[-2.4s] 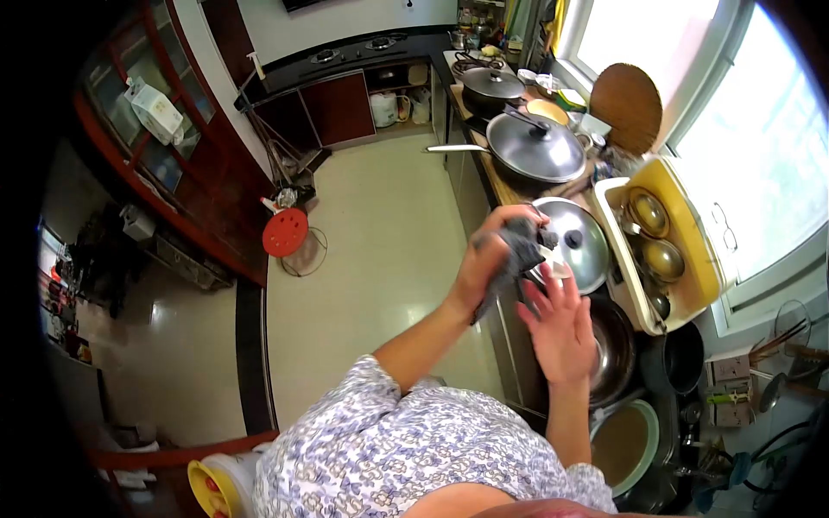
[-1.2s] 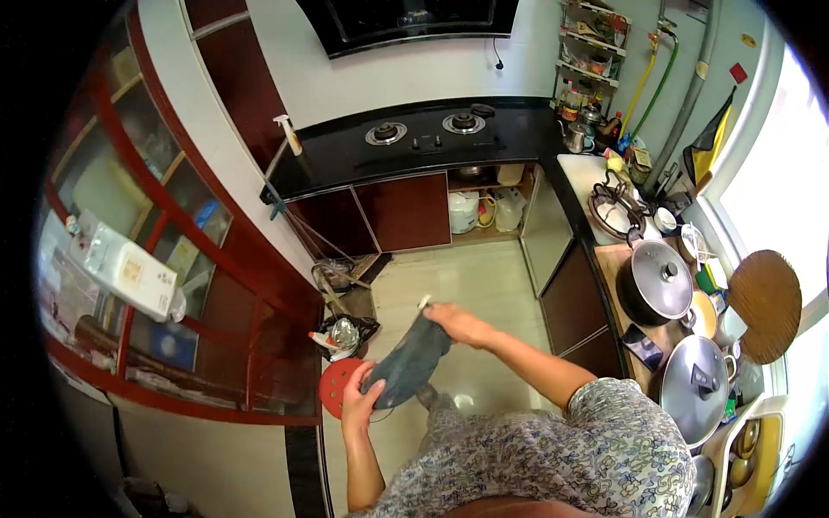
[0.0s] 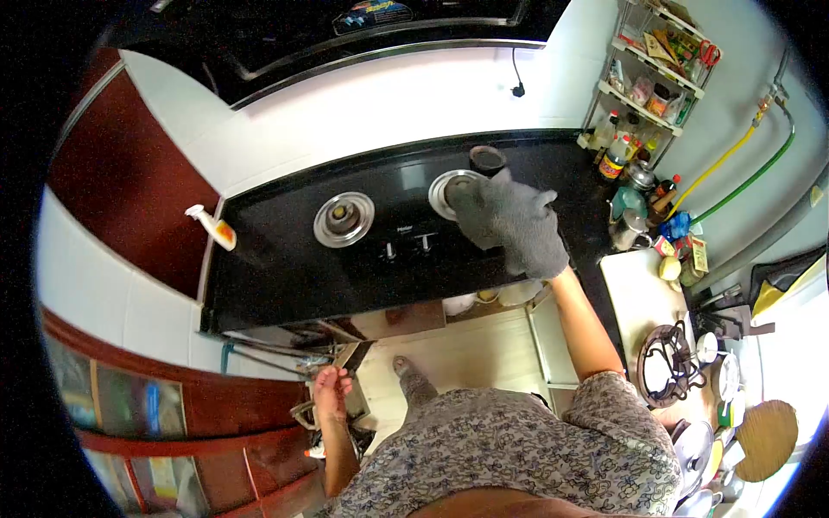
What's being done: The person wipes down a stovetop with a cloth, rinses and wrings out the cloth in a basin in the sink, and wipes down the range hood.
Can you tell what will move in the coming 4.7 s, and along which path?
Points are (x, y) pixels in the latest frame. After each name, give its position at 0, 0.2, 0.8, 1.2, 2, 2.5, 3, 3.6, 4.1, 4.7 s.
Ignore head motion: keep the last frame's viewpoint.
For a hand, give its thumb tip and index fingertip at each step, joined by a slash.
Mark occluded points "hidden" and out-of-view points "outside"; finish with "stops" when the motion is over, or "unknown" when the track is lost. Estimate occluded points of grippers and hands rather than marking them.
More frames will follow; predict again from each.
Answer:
dark gray cleaning cloth: (510, 221) (523, 161) (524, 32) (469, 50) (519, 43) (387, 65) (474, 44) (307, 80) (444, 33) (257, 108)
left hand: (330, 367)/(336, 367) (319, 297)/(325, 298) (307, 286)/(312, 287) (298, 285)/(303, 286) (309, 274)/(314, 275) (308, 268)/(316, 268) (300, 303)/(308, 305) (284, 314)/(289, 313) (291, 309)/(297, 308) (277, 341)/(283, 340)
right hand: (512, 234)/(504, 206) (517, 151)/(518, 141) (520, 12)/(521, 18) (448, 28)/(457, 30) (495, 24)/(501, 25) (347, 74)/(350, 69) (452, 27)/(457, 26) (307, 87)/(307, 85) (429, 30)/(431, 27) (261, 123)/(259, 121)

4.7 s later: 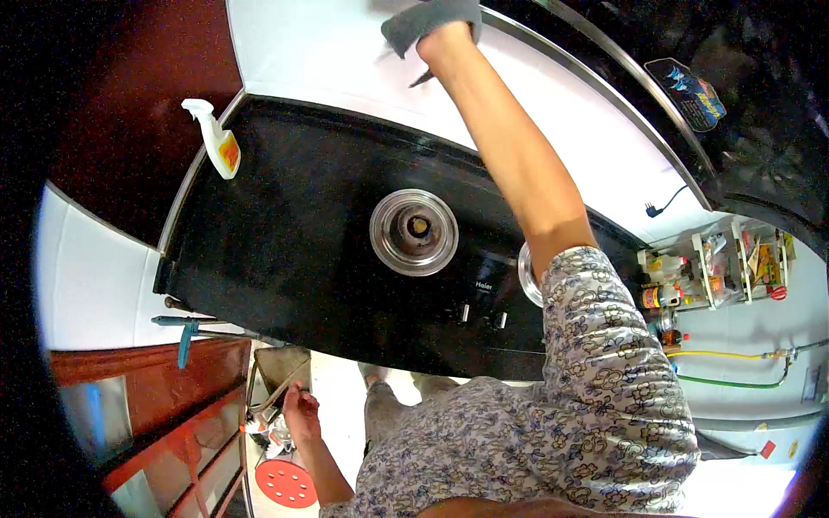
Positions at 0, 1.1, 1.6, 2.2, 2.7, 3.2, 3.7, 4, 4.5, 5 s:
dark gray cleaning cloth: (430, 19) (569, 267) (555, 306) (716, 248) (716, 150) (771, 206) (783, 192) (812, 210) (814, 205) (815, 176)
left hand: (291, 386)/(298, 383) (510, 251)/(521, 274) (556, 292)/(554, 280) (511, 325)/(514, 304) (422, 351)/(420, 341) (377, 349)/(376, 343) (375, 334)/(371, 322) (384, 330)/(382, 322) (405, 320)/(406, 317) (399, 334)/(400, 325)
right hand: (418, 48)/(413, 41) (587, 280)/(577, 263) (594, 292)/(586, 284) (734, 251)/(732, 243) (681, 107)/(711, 119) (779, 173)/(787, 200) (758, 161)/(786, 174) (813, 155)/(823, 191) (792, 167)/(821, 186) unknown

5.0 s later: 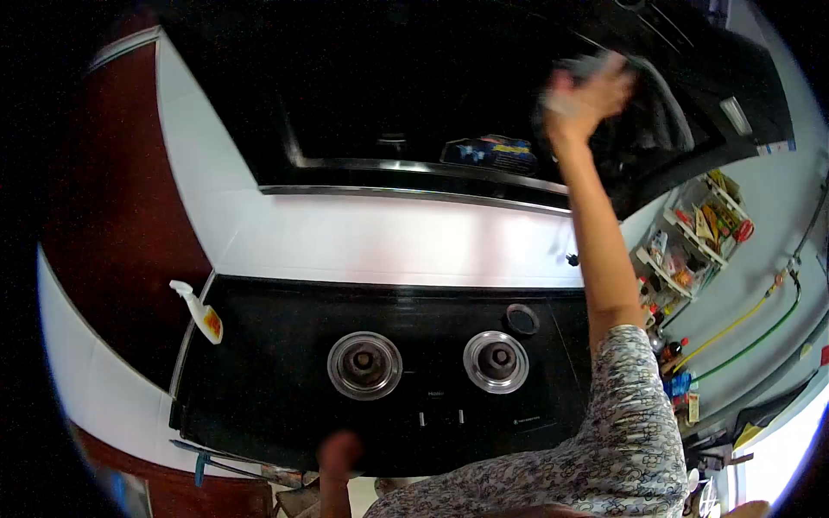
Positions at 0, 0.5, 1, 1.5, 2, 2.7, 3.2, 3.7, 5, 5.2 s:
dark gray cleaning cloth: (628, 104) (392, 58) (313, 36) (406, 49) (336, 165) (301, 165) (532, 133) (501, 62) (546, 166) (480, 156)
left hand: (350, 440)/(352, 434) (306, 473)/(311, 471) (293, 463)/(300, 459) (298, 478)/(303, 475) (302, 476)/(308, 474) (295, 488)/(302, 486) (295, 473)/(301, 469) (297, 461)/(305, 458) (315, 452)/(321, 450) (313, 456)/(319, 453)
right hand: (553, 68)/(617, 55) (384, 97)/(382, 64) (291, 81)/(296, 36) (369, 74)/(350, 30) (357, 181)/(349, 161) (328, 167)/(325, 157) (474, 122)/(532, 114) (468, 94)/(477, 53) (518, 153)/(562, 162) (446, 164)/(460, 134)

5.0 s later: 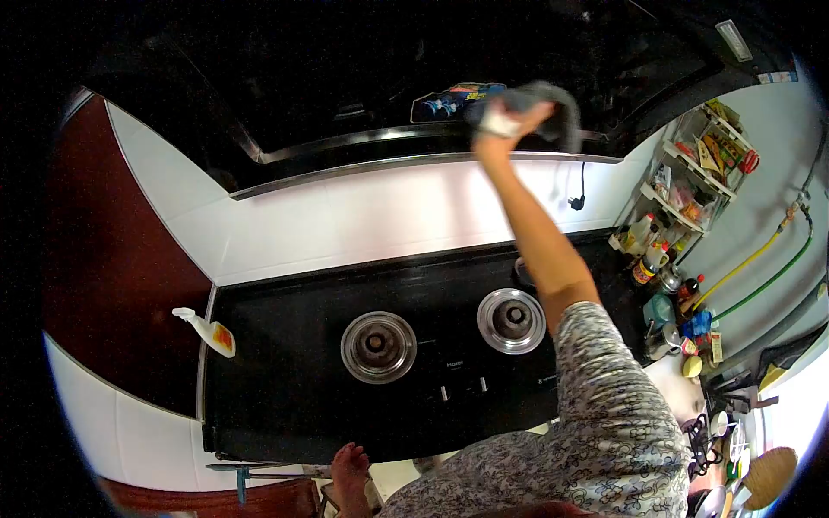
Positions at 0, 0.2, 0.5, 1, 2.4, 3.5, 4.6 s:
dark gray cleaning cloth: (528, 109) (451, 110) (587, 110) (378, 131) (524, 55) (333, 217) (258, 175)
left hand: (342, 448)/(348, 444) (342, 452)/(347, 447) (352, 434)/(359, 430) (336, 464)/(343, 461) (333, 466)/(338, 463) (333, 475)/(339, 471) (327, 460)/(333, 456)
right hand: (496, 99)/(547, 102) (415, 125)/(424, 90) (582, 113)/(596, 98) (385, 161)/(370, 154) (520, 48)/(528, 42) (323, 216)/(322, 197) (273, 191)/(249, 166)

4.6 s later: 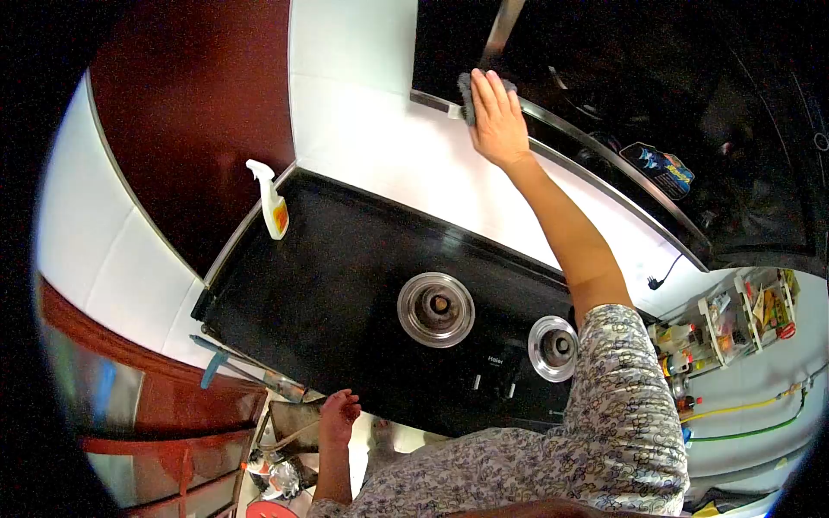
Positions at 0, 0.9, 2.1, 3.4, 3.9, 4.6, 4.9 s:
dark gray cleaning cloth: (477, 96) (428, 68) (631, 199) (418, 101) (487, 130) (624, 207) (681, 254)
left hand: (339, 394)/(346, 392) (304, 419)/(309, 417) (341, 393)/(348, 391) (316, 406)/(321, 404) (313, 422)/(319, 420) (362, 397)/(368, 396) (387, 398)/(392, 398)
right hand: (478, 119)/(476, 81) (435, 82)/(406, 57) (639, 208)/(641, 182) (427, 119)/(409, 105) (495, 148)/(476, 128) (634, 222)/(614, 201) (677, 262)/(690, 243)

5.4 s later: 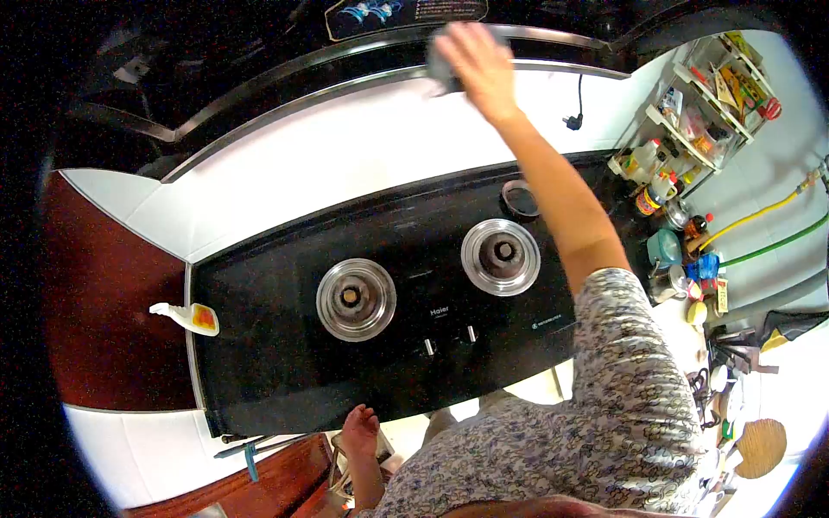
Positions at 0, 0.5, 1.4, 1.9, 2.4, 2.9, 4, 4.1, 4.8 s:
dark gray cleaning cloth: (451, 62) (420, 78) (443, 67) (572, 42) (475, 46) (562, 61) (182, 170) (171, 178) (445, 74)
left hand: (353, 412)/(359, 407) (342, 381)/(347, 378) (301, 225)/(306, 221) (343, 157)/(337, 118) (370, 190)/(370, 160) (364, 234)/(365, 214) (291, 428)/(292, 419) (291, 445)/(292, 437) (310, 441)/(313, 434)
right hand: (463, 65)/(439, 41) (438, 78)/(434, 57) (459, 65)/(464, 46) (567, 42)/(589, 30) (463, 58)/(473, 31) (573, 63)/(570, 39) (195, 165)/(169, 153) (181, 170)/(159, 156) (462, 84)/(462, 50)

